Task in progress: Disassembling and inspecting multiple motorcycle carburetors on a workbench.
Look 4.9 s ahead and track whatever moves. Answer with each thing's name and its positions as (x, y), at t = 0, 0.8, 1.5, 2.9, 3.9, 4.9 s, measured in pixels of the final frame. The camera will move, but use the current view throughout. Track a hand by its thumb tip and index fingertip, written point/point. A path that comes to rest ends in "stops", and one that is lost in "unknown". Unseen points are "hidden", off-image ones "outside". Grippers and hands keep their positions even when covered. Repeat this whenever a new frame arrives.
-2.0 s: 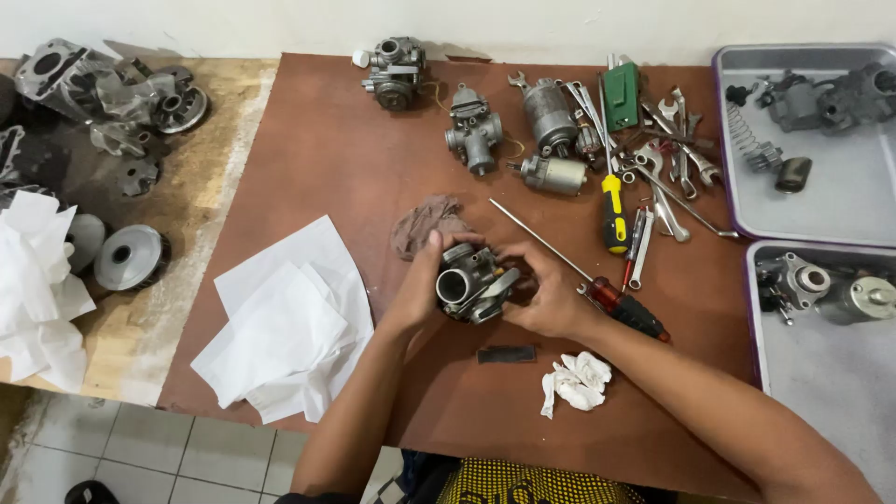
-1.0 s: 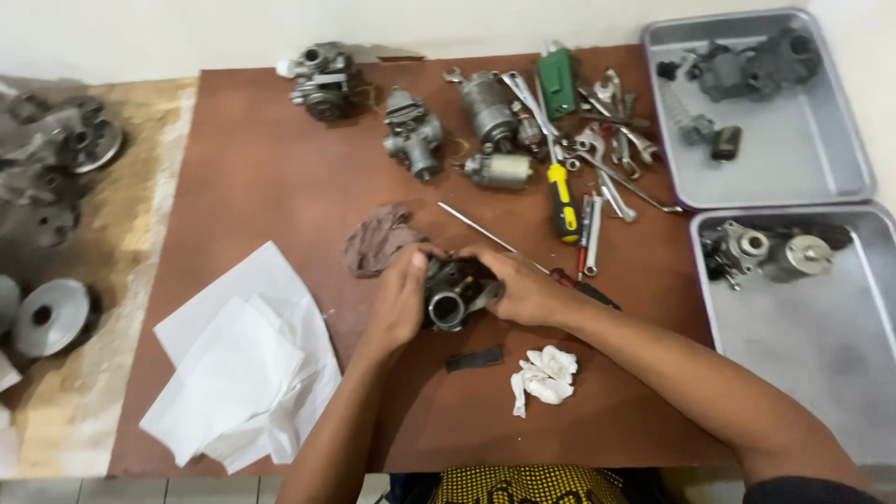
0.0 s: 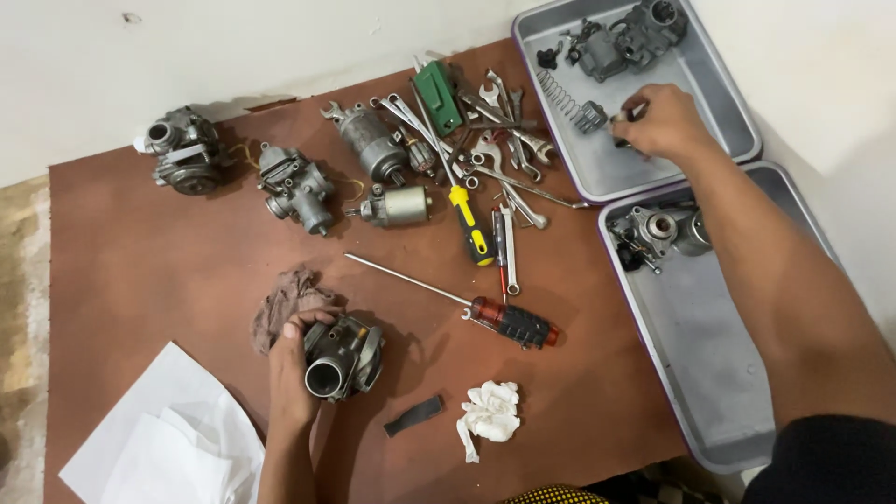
grey carburetor body with choke lever: (343, 358) (356, 362) (347, 369) (386, 356) (377, 358) (373, 351)
brass throttle slide with needle: (627, 123) (515, 242) (419, 363) (448, 371) (457, 405) (433, 406)
left hand: (287, 325)/(333, 325) (309, 334)/(341, 331) (294, 341)/(336, 339) (355, 306)/(365, 332) (336, 317)/(359, 324) (336, 332)/(351, 322)
right hand: (618, 134)/(628, 116) (526, 263)/(499, 226) (446, 381)/(416, 339) (468, 381)/(433, 348) (467, 413)/(452, 379) (444, 409)/(408, 366)

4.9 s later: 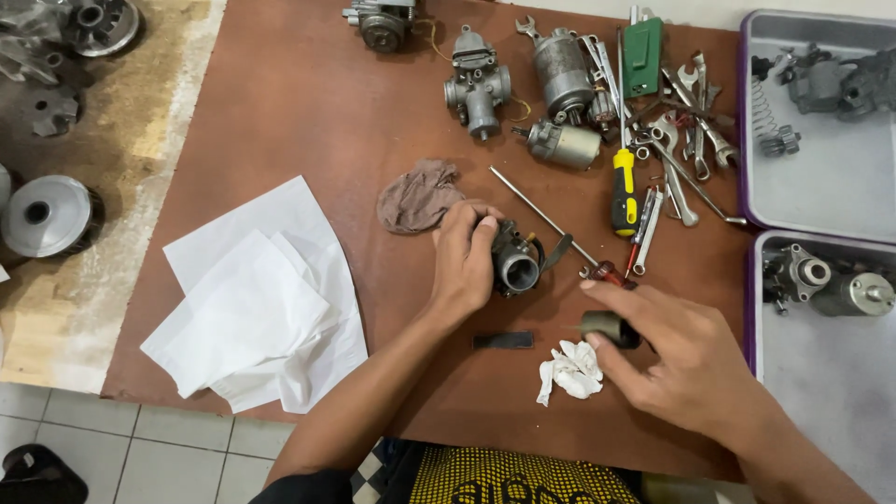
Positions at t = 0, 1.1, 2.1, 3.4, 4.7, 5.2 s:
brass throttle slide with needle: (608, 329) (613, 340) (602, 302) (543, 300) (655, 313) (738, 274)
left hand: (491, 225)/(500, 223) (484, 250)/(500, 232) (501, 246)/(513, 231) (491, 249)/(504, 227) (485, 243)/(499, 227) (487, 238)/(503, 223)
right hand: (597, 339)/(591, 284) (602, 360)/(628, 326) (606, 304)/(612, 284) (531, 318)/(567, 292) (654, 336)/(691, 316) (745, 284)/(765, 266)

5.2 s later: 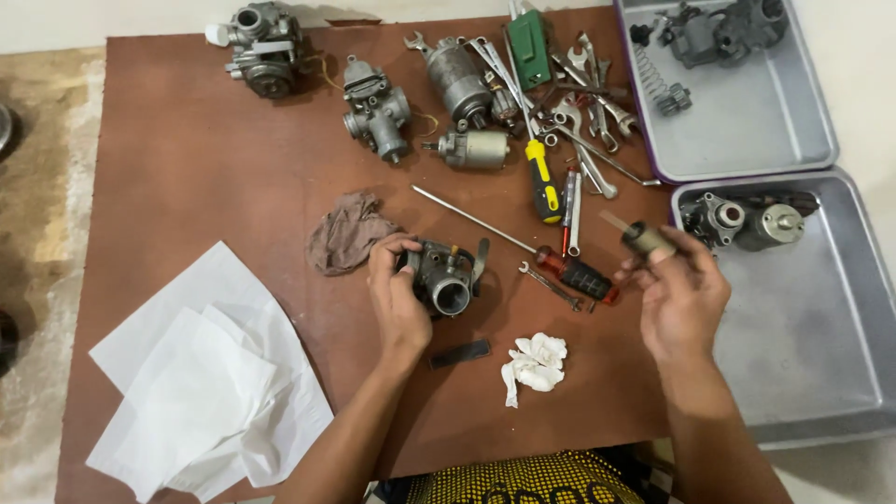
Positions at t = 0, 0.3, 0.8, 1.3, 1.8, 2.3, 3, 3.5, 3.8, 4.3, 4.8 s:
brass throttle slide with needle: (648, 242) (728, 204) (690, 116) (701, 103) (597, 262) (533, 306) (589, 270) (752, 130) (731, 118) (722, 117) (678, 93)
right hand: (655, 250)/(668, 229) (757, 188)/(737, 183) (686, 94)/(676, 93) (722, 76)/(705, 87) (605, 285)/(608, 234) (542, 335)/(562, 288) (598, 294)/(621, 248) (773, 122)/(776, 115) (736, 116)/(736, 89) (730, 83)/(722, 94) (657, 110)/(675, 98)

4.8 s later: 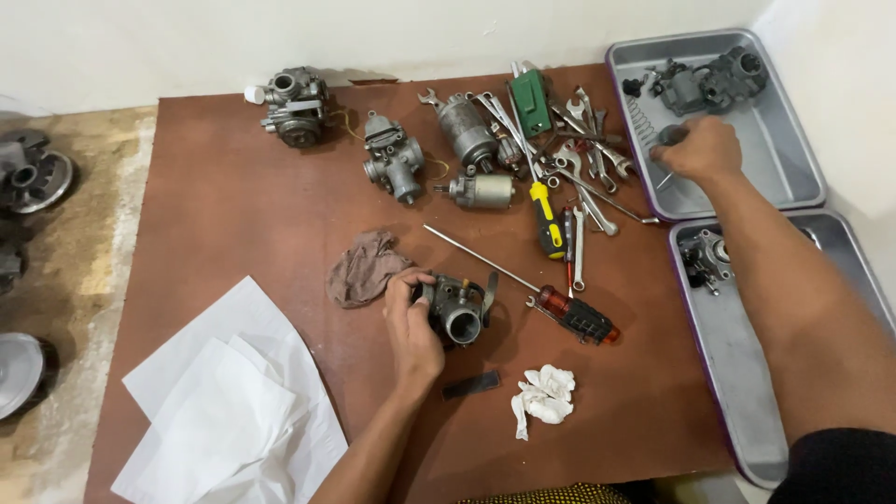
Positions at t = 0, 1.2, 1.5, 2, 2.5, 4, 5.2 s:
grey carburetor body with choke lever: (456, 309) (457, 309) (456, 308) (458, 309) (458, 309) (470, 311) (479, 306)
brass throttle slide with needle: (675, 140) (611, 339) (570, 338) (550, 307) (589, 349) (517, 358) (513, 349)
metal coil spring: (641, 123) (507, 340) (494, 341) (476, 335) (481, 334) (495, 340) hidden
left hand: (425, 306)/(435, 283) (427, 302)/(437, 281) (426, 301)/(435, 281) (427, 298)/(438, 281) (427, 298)/(436, 281) (449, 313)/(451, 283) (458, 316)/(458, 285)
right hand: (656, 156)/(672, 145) (579, 360)/(578, 325) (532, 360)/(540, 342) (518, 326)/(517, 314) (596, 370)/(596, 332) (511, 380)/(526, 357) (514, 373)/(538, 341)

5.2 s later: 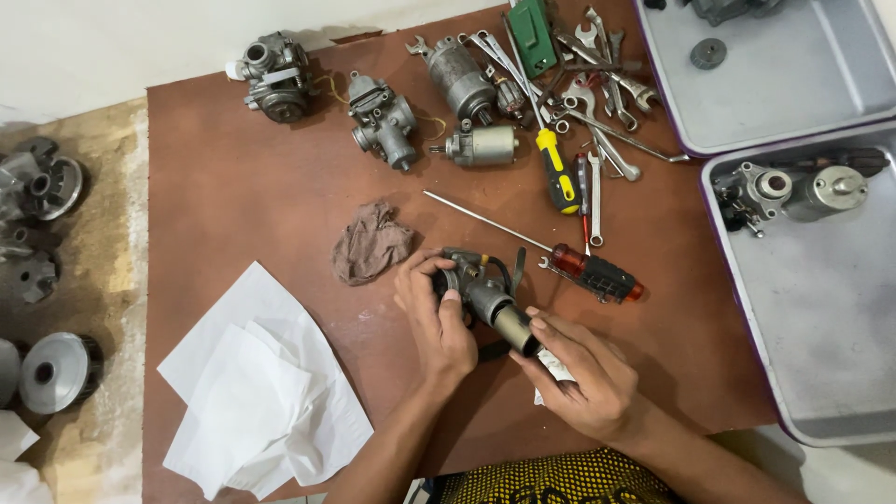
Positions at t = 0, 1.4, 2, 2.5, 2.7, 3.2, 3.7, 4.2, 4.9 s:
grey carburetor body with choke lever: (477, 286) (481, 288) (496, 285) (495, 278) (489, 275) (484, 278) (486, 277) stops
brass throttle slide with needle: (515, 329) (524, 321) (557, 292) (554, 269) (549, 263) (536, 260) stops
left hand: (456, 298)/(454, 265) (466, 300)/(463, 267) (505, 310)/(479, 272) (502, 327)/(480, 248) (498, 326)/(472, 251) (496, 320)/(461, 259) (502, 315)/(462, 264) (505, 311)/(467, 266) (501, 315)/(469, 269)
right hand: (520, 352)/(539, 320) (528, 347)/(544, 311) (559, 308)/(573, 277) (560, 285)/(564, 251) (561, 280)/(564, 249) (547, 275)/(544, 243) (555, 273)/(560, 261) (544, 273)/(553, 271) (547, 273)/(553, 271)

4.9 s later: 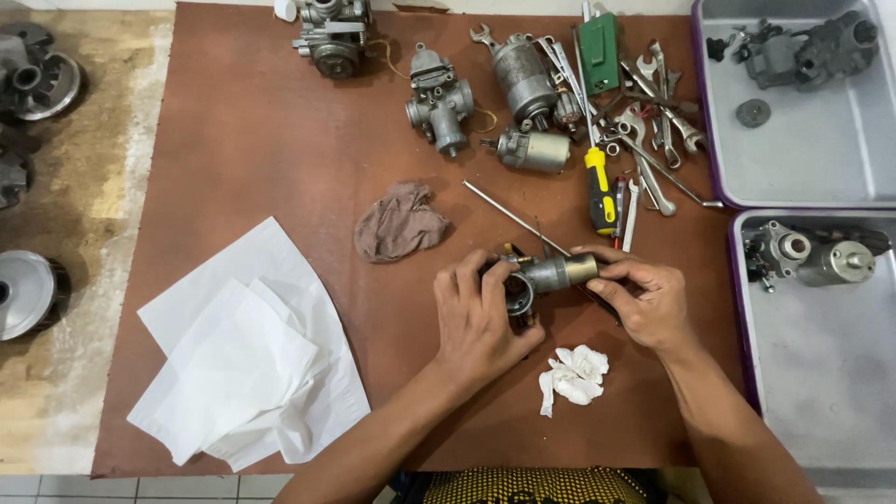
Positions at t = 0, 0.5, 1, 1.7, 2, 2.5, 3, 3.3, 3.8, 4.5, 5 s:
grey carburetor body with choke lever: (529, 281) (526, 281) (527, 280) (527, 282) (525, 281) (512, 287) (509, 284) (511, 285) (507, 279) (485, 283) (482, 288)
brass throttle slide with needle: (580, 267) (570, 269) (570, 266) (569, 270) (563, 269) (553, 274) (545, 273) (537, 274) (523, 277) (499, 281) (486, 289)
left hand: (529, 316)/(516, 264) (528, 318)/(509, 262) (529, 318)/(515, 260) (527, 317)/(515, 264) (524, 317)/(513, 261) (519, 320)/(496, 269) (514, 317)/(490, 269) (514, 318)/(488, 268) (518, 316)/(484, 268) (505, 300)/(495, 257) (501, 308)/(472, 276)
right hand: (582, 284)/(588, 284) (570, 284)/(574, 286) (570, 279)/(575, 279) (571, 287)/(573, 286) (569, 288)/(564, 280) (554, 291)/(552, 289) (545, 311)/(534, 297) (555, 311)/(544, 298) (525, 289)/(532, 296) (492, 311)/(497, 296) (492, 321)/(491, 289)

